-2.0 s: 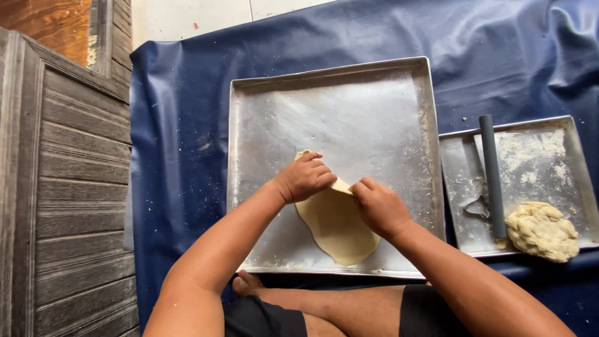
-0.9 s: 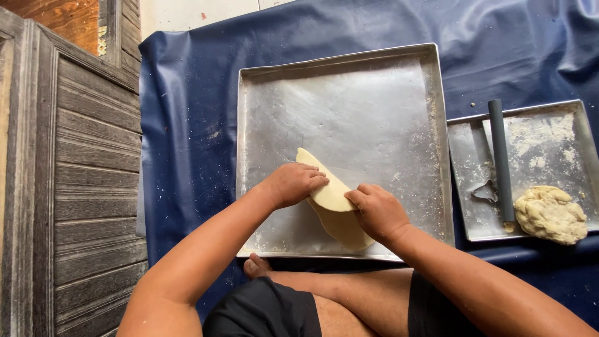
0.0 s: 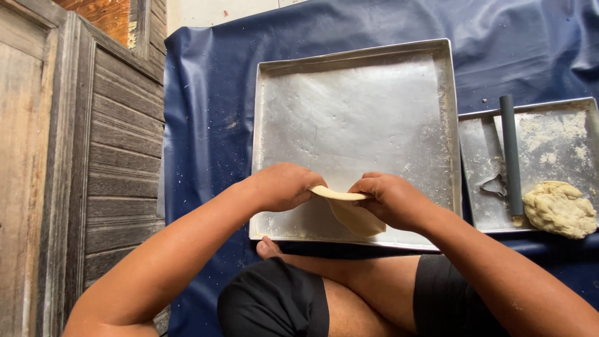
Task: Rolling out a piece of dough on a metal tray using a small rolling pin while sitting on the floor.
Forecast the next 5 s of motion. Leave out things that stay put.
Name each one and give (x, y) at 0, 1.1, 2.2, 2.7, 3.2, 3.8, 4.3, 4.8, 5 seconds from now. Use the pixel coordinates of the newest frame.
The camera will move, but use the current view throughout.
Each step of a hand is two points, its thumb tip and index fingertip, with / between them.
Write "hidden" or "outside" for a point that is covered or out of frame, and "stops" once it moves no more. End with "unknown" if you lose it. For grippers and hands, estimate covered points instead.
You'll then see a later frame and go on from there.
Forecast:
flattened sheet of dough: (348, 203) (343, 150) (348, 159) (341, 174) (349, 154) stops
small gray rolling pin: (511, 156) (511, 156) (508, 145) (384, 147) (343, 172) (340, 162) (340, 137) (338, 128) (339, 114)
left hand: (311, 193)/(313, 193) (358, 202)/(354, 200) (324, 148)/(317, 133) (336, 115)/(335, 107) (324, 166)/(308, 146) (322, 156)/(304, 137) (322, 123)/(306, 99) (318, 109)/(305, 80) (315, 115)/(303, 90)
right hand: (356, 204)/(353, 202) (383, 172)/(369, 168) (501, 150)/(511, 153) (394, 158)/(387, 143) (340, 184)/(357, 157) (336, 157)/(356, 137) (339, 118)/(352, 92) (333, 119)/(341, 94) (335, 104)/(339, 71)

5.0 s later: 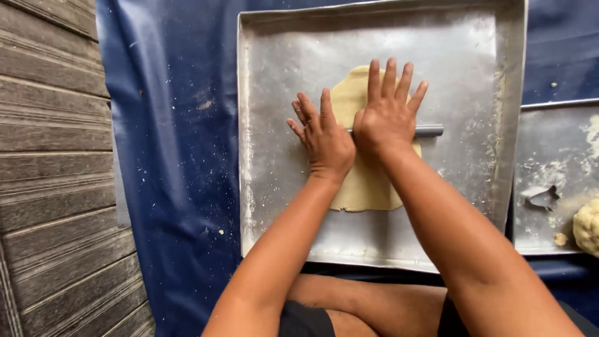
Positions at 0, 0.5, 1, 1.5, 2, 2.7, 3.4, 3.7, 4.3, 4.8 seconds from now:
small gray rolling pin: (374, 131) (369, 116) (366, 92) (373, 84) (370, 47) (372, 67) (371, 96) (366, 101) (372, 171) (381, 189)
left hand: (340, 128)/(324, 93) (349, 97)/(318, 56) (338, 80)/(323, 37) (345, 91)/(336, 58) (345, 65)/(335, 17) (350, 97)/(338, 51) (331, 55)/(320, 43) (339, 78)/(318, 41) (347, 186)/(332, 145) (343, 214)/(337, 171)
right hand: (369, 114)/(380, 62) (361, 98)/(386, 60) (368, 61)/(372, 21) (359, 115)/(371, 65) (376, 56)/(368, 24) (371, 90)/(385, 46) (386, 42)/(397, 27) (381, 61)/(415, 31) (381, 165)/(399, 136) (394, 213)/(406, 167)

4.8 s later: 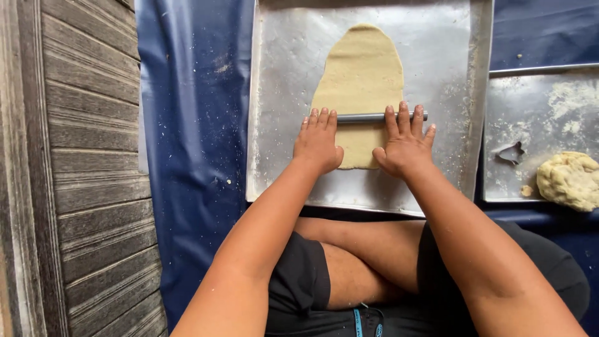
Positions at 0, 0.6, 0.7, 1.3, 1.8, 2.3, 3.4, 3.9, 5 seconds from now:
small gray rolling pin: (367, 118) (364, 134) (364, 127) (366, 137) (367, 156) (367, 175) (364, 128) (362, 88) (366, 175)
left hand: (335, 149)/(331, 113) (343, 98)/(329, 69) (340, 95)/(324, 67) (345, 124)/(332, 91) (344, 163)/(337, 130) (347, 197)/(340, 159) (349, 116)/(338, 85) (344, 54)/(332, 17) (346, 188)/(335, 157)
right hand: (380, 149)/(391, 109) (363, 96)/(374, 72) (363, 90)/(373, 67) (359, 121)/(376, 99) (368, 168)/(374, 134) (356, 199)/(376, 161) (357, 112)/(372, 85) (363, 40)/(373, 12) (372, 188)/(391, 163)

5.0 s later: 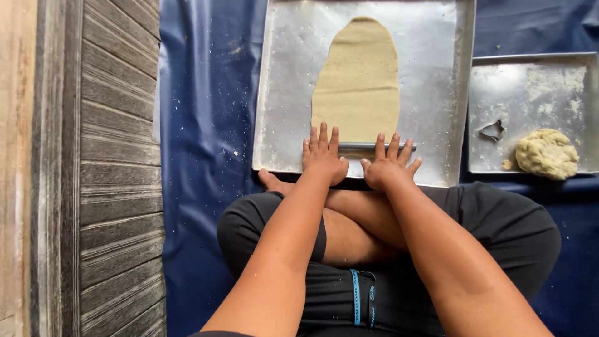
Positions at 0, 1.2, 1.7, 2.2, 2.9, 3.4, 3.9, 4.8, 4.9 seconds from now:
small gray rolling pin: (361, 146) (358, 57) (365, 92) (364, 135) (363, 99) (356, 37) (362, 66) (360, 76) (361, 76)
left hand: (343, 157)/(334, 129) (347, 28)/outside (347, 78)/(333, 49) (352, 151)/(337, 123) (353, 91)/(338, 62) (346, 5)/outside (348, 50)/(330, 20) (347, 103)/(343, 73) (353, 104)/(346, 75)
right hand: (366, 158)/(384, 136) (354, 13)/outside (371, 73)/(387, 59) (364, 153)/(388, 129) (360, 83)/(386, 60) outside (361, 44)/(379, 19) (366, 95)/(376, 71) (358, 95)/(374, 70)

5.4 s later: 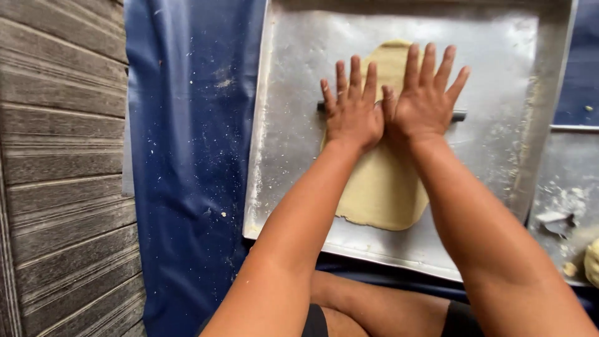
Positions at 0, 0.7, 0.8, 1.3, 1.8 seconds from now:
small gray rolling pin: (391, 111) (382, 100) (383, 118) (378, 191) (383, 127)
left hand: (377, 107)/(366, 69) (370, 84)/(354, 42) (372, 116)/(354, 79) (364, 239)/(357, 202) (368, 146)/(363, 112)
right hand: (384, 87)/(414, 48) (395, 56)/(423, 27) (391, 91)/(423, 60) (377, 221)/(401, 192) (367, 114)/(399, 81)

